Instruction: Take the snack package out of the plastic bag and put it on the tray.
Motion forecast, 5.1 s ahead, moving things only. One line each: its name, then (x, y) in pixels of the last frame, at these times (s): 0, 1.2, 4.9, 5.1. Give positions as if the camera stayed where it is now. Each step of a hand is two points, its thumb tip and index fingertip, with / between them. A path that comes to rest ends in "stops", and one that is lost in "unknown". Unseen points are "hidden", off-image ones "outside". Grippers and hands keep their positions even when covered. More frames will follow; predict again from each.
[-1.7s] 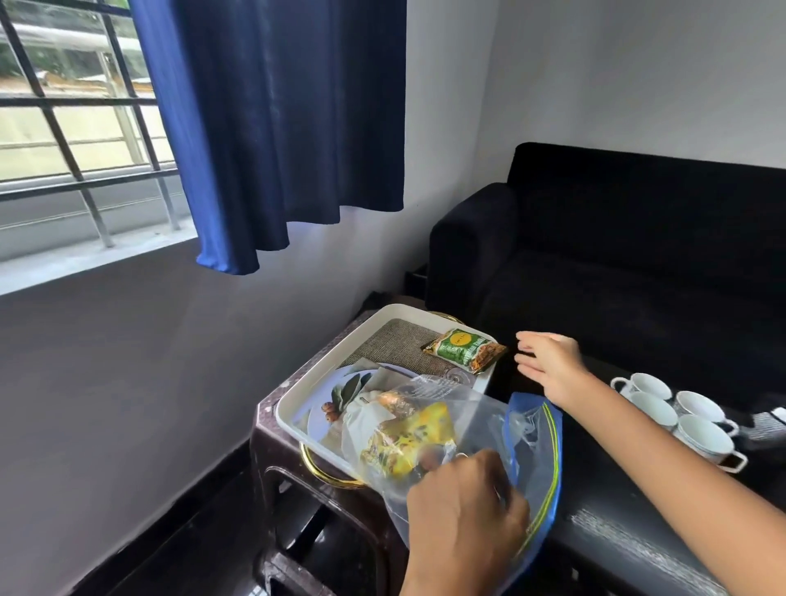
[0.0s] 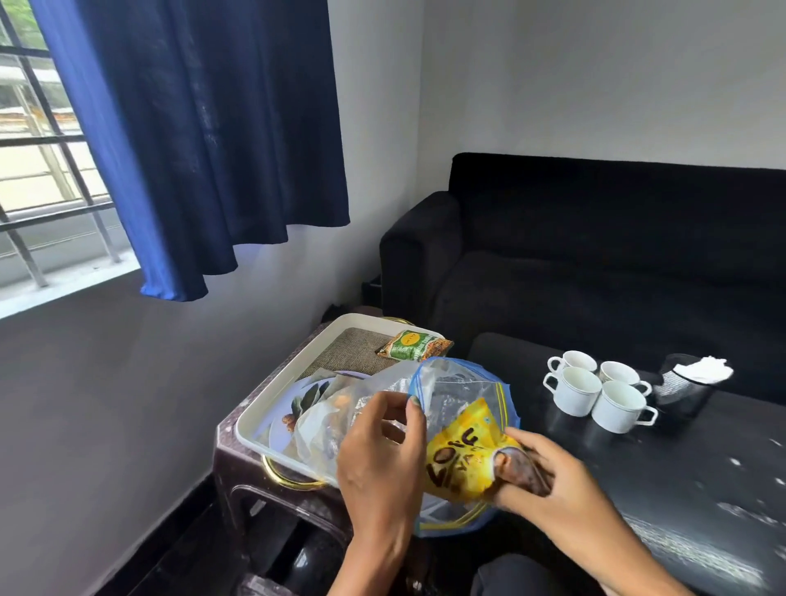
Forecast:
clear zip bag with blue seal: (424, 436) (282, 368) (387, 428) (419, 439)
yellow snack packet: (481, 455) (388, 374) (402, 386) (402, 386)
maroon and orange Mixture snack packet: (345, 403) (312, 401) (361, 421) (366, 428)
left hand: (415, 396)/(420, 412) (207, 375)/(217, 379) (290, 396)/(281, 428) (320, 400)/(326, 416)
right hand: (488, 505)/(495, 439) (397, 388)/(412, 356) (348, 407)/(338, 427) (363, 422)/(354, 428)

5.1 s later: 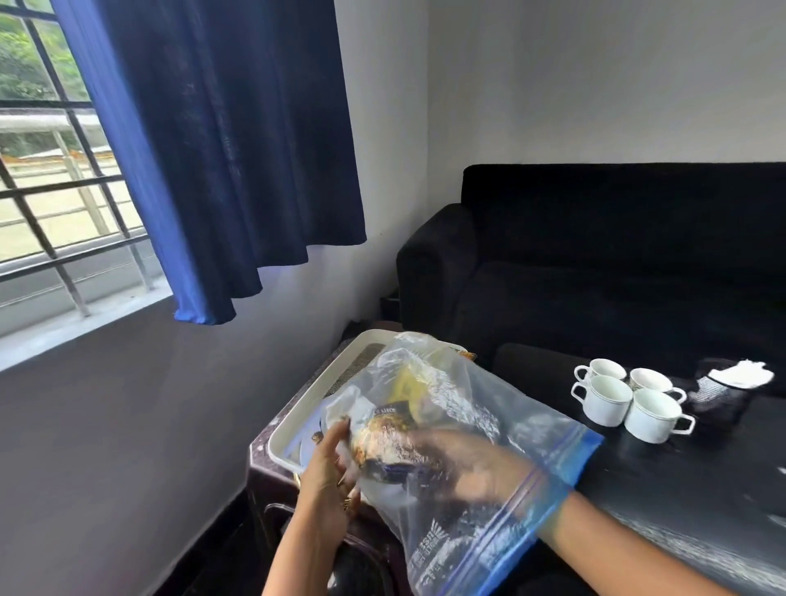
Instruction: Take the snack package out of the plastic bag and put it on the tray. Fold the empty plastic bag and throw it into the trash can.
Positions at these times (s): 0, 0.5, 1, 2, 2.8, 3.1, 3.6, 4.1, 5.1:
clear zip bag with blue seal: (448, 455) (327, 415) (268, 391) (387, 384) outside outside outside outside outside
maroon and orange Mixture snack packet: (395, 445) (444, 466) (413, 450) (380, 443) stops
left hand: (349, 417)/(354, 434) (234, 425)/(257, 416) (180, 442)/(207, 434) (278, 399)/(303, 399) outside/(768, 497) outside outside outside (742, 584)/outside
right hand: (392, 438)/(384, 445) (456, 476)/(444, 460) (402, 460)/(410, 435) (547, 382)/(553, 352) outside outside outside outside outside

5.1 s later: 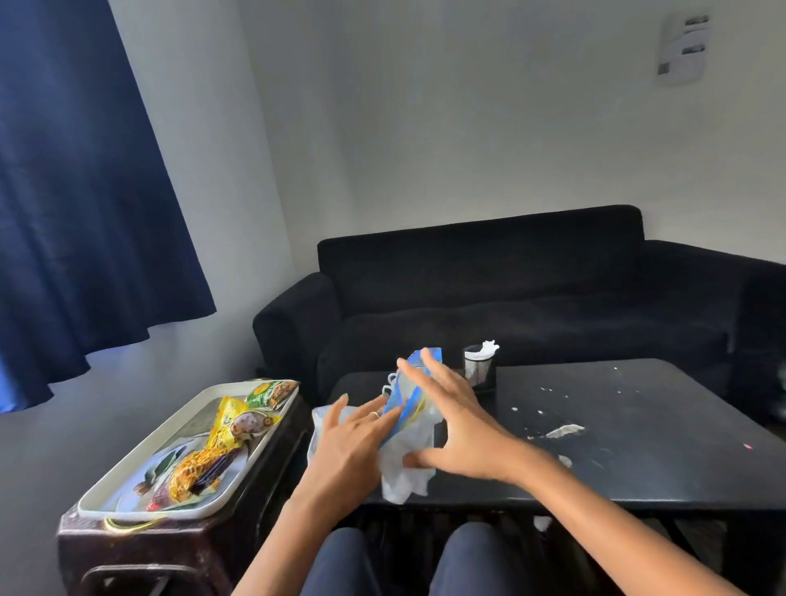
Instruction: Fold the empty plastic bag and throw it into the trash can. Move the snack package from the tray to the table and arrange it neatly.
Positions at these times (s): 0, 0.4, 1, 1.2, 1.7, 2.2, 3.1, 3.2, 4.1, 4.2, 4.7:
clear zip bag with blue seal: (393, 430) (403, 417) (542, 373) (593, 379) outside outside outside outside outside hidden hidden
left hand: (372, 444)/(402, 392) (378, 431)/(378, 366) (549, 377)/(500, 343) (586, 374)/(569, 353) (749, 485)/(771, 493) outside outside outside outside outside (554, 514)/(558, 454)
right hand: (403, 463)/(398, 360) (395, 434)/(406, 384) (535, 368)/(519, 378) (567, 375)/(564, 357) (713, 492)/(762, 463) outside outside outside outside outside (612, 481)/(600, 434)

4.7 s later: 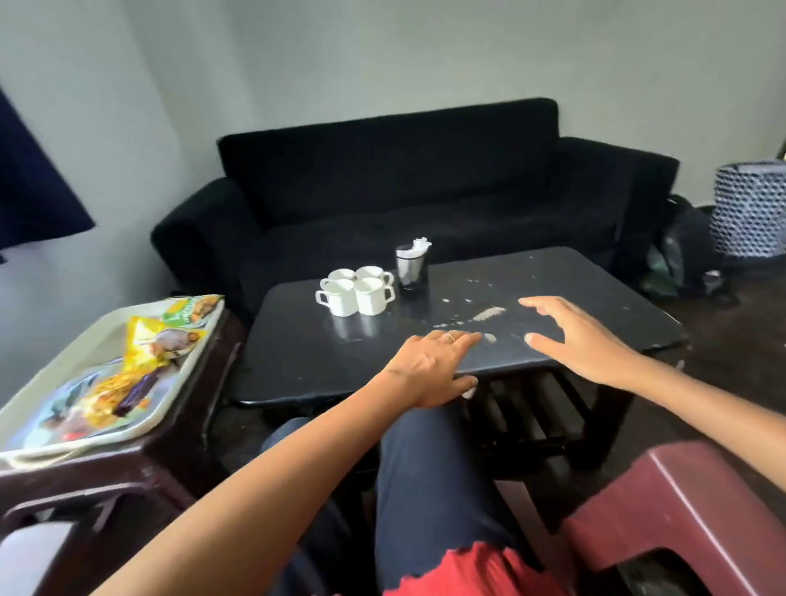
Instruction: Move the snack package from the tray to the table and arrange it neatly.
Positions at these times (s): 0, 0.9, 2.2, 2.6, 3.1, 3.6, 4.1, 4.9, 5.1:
maroon and orange Mixture snack packet: (113, 397) (138, 385) (151, 333) (308, 347) (376, 348) (368, 359) (367, 359) (377, 338) (380, 341)
left hand: (479, 371)/(482, 322) (66, 390)/(67, 395) (89, 344)/(107, 357) (251, 330)/(264, 340) (335, 370)/(343, 381) (331, 376)/(335, 383) (334, 374)/(337, 388) (321, 361)/(328, 366) (319, 355)/(328, 357)
right hand: (526, 337)/(518, 301) (136, 407)/(132, 361) (109, 372)/(129, 315) (257, 345)/(274, 329) (352, 335)/(359, 328) (344, 351)/(355, 336) (341, 352)/(350, 332) (359, 325)/(358, 319) (360, 328)/(361, 322)

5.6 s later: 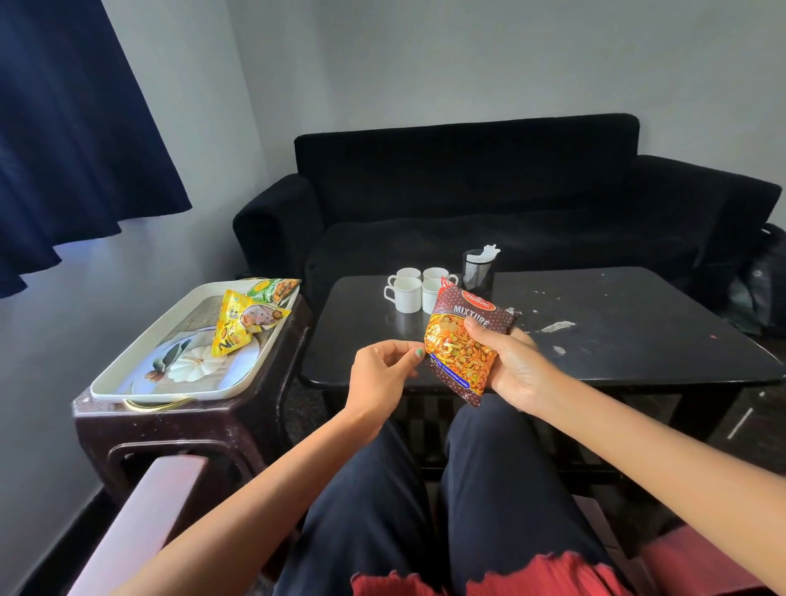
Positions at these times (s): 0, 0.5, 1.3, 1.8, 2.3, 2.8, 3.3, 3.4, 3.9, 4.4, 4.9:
maroon and orange Mixture snack packet: (464, 339) (465, 337) (460, 336) (465, 331) (414, 334) (427, 346) (427, 348) (436, 347) (441, 340) (434, 335) (446, 362)
left hand: (420, 346)/(427, 346) (424, 338)/(430, 344) (410, 348)/(418, 353) (415, 333)/(419, 345) (357, 307)/(364, 310) (374, 308)/(381, 313) (370, 311)/(381, 316) (378, 317)/(388, 326) (423, 331)/(423, 338) (416, 335)/(417, 339) (426, 351)/(435, 358)
right hand: (461, 323)/(461, 316) (463, 321)/(463, 314) (459, 320)/(469, 320) (466, 313)/(471, 310) (446, 340)/(450, 336) (466, 317)/(467, 321) (468, 310)/(479, 318) (468, 303)/(480, 315) (489, 282)/(480, 296) (439, 332)/(437, 330) (438, 349)/(447, 332)

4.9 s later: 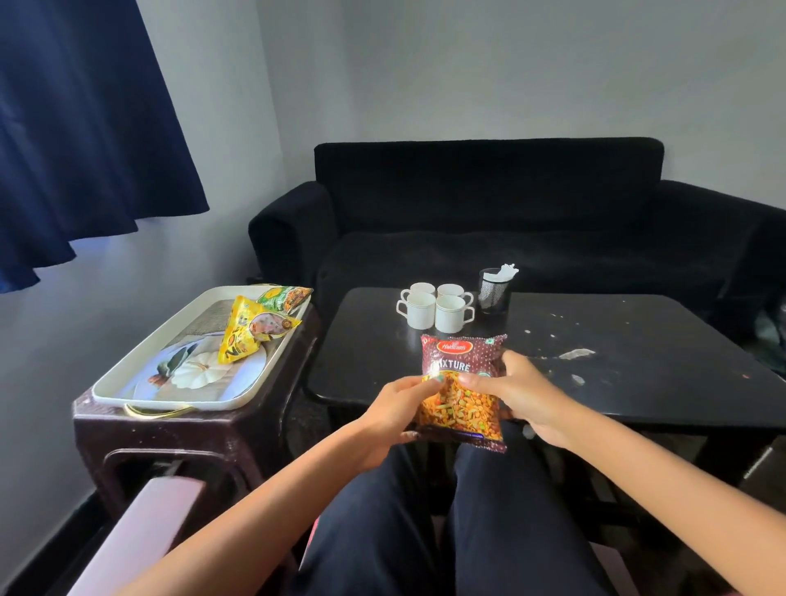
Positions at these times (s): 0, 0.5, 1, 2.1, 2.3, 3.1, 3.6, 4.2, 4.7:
yellow snack packet: (254, 328) (254, 328) (254, 328) (254, 328) (254, 328) (254, 328) (254, 328) (238, 325) (292, 291)
maroon and orange Mixture snack packet: (462, 390) (436, 377) (417, 362) (388, 335) (389, 334) (384, 341) stops
left hand: (441, 376)/(450, 383) (422, 372)/(425, 373) (412, 378)/(395, 346) (405, 370)/(390, 330) (407, 366)/(389, 327) (355, 359)/(350, 359) (246, 330)/(250, 332) (248, 340)/(255, 343) (282, 288)/(296, 302)
right hand: (454, 374)/(464, 356) (438, 363)/(453, 361) (426, 368)/(436, 350) (394, 354)/(403, 327) (396, 353)/(409, 329) (388, 375)/(383, 373) (296, 331)/(296, 313) (263, 333)/(249, 307) (298, 311)/(309, 287)

